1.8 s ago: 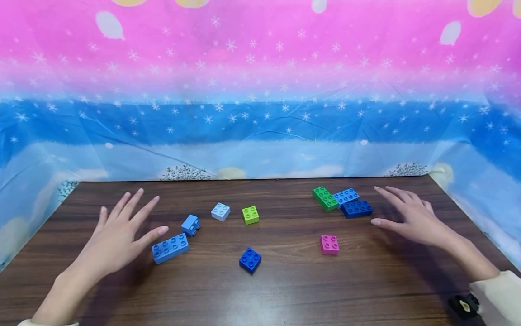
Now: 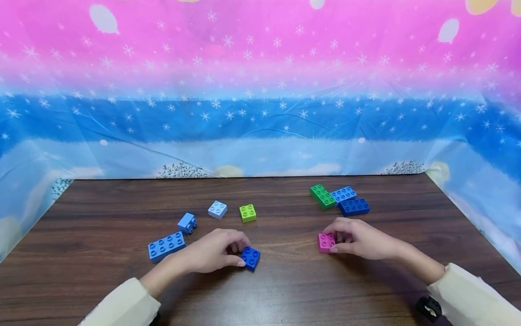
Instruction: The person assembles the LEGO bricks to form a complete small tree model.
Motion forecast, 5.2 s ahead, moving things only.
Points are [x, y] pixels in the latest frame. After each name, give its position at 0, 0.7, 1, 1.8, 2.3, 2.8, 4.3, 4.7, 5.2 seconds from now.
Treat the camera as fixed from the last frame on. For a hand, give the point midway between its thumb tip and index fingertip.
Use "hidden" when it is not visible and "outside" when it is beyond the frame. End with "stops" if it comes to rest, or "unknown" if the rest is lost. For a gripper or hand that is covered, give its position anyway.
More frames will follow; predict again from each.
dark blue square brick: [250, 258] [278, 254] [281, 255] [281, 255] [279, 256] [282, 261] stops
pink square brick: [326, 243] [326, 242] [326, 242] [307, 241] [290, 247] [283, 249] stops
left hand: [244, 250] [270, 250] [272, 250] stops
right hand: [318, 239] [318, 239] [318, 239] [300, 237] [286, 244] [278, 246] stops

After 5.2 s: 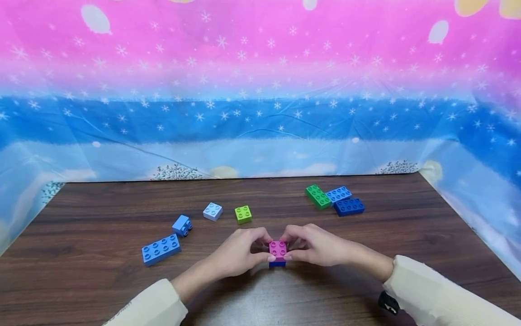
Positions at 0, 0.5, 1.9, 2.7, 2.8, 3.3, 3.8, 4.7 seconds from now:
left hand: [269, 247] [269, 247] [243, 210] stops

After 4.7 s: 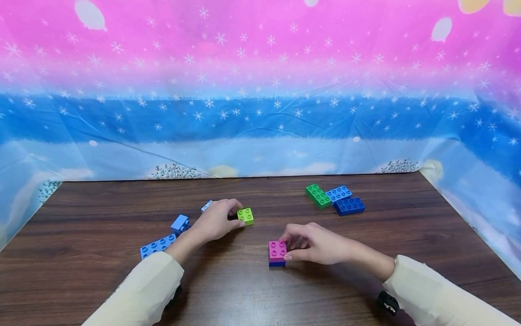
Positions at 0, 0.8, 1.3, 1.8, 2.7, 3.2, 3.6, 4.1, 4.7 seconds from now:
lime green square brick: [245, 216] [246, 217] [253, 222] [267, 237] [278, 245] stops
left hand: [241, 213] [241, 213] [248, 218] [260, 233] [270, 241] stops

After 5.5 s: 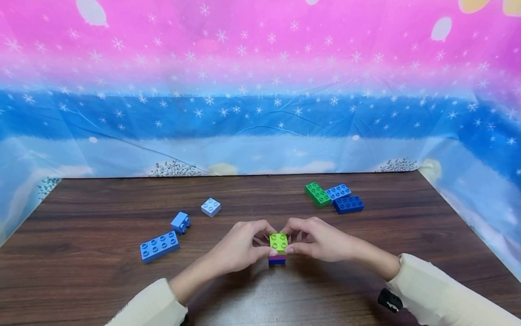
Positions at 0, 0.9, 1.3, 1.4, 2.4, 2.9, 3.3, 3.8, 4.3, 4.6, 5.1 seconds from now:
dark blue long brick: [348, 205] [348, 205] [348, 205] [348, 205] [347, 206] [344, 208] [322, 217] [298, 233] [294, 235] stops
right hand: [278, 241] [279, 240] [306, 217] [316, 210] [334, 204] [329, 206] [309, 215] [286, 231] [282, 235] stops

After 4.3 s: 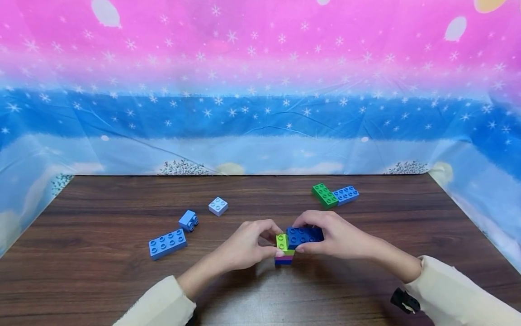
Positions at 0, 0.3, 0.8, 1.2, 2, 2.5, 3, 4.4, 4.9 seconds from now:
left hand: [278, 241] [278, 241] [278, 241] [278, 241] [258, 232] [210, 220] [179, 226] [176, 239] [179, 238]

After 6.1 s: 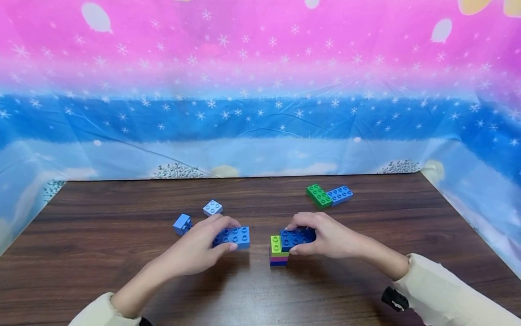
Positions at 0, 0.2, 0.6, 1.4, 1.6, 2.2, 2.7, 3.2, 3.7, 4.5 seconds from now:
light blue long brick: [231, 238] [242, 238] [259, 239] stops
left hand: [236, 233] [246, 233] [262, 233] [267, 235] stops
right hand: [282, 238] [282, 238] [282, 238] [282, 239] [282, 238] [282, 238] [282, 238] [282, 237] [304, 214] [326, 194]

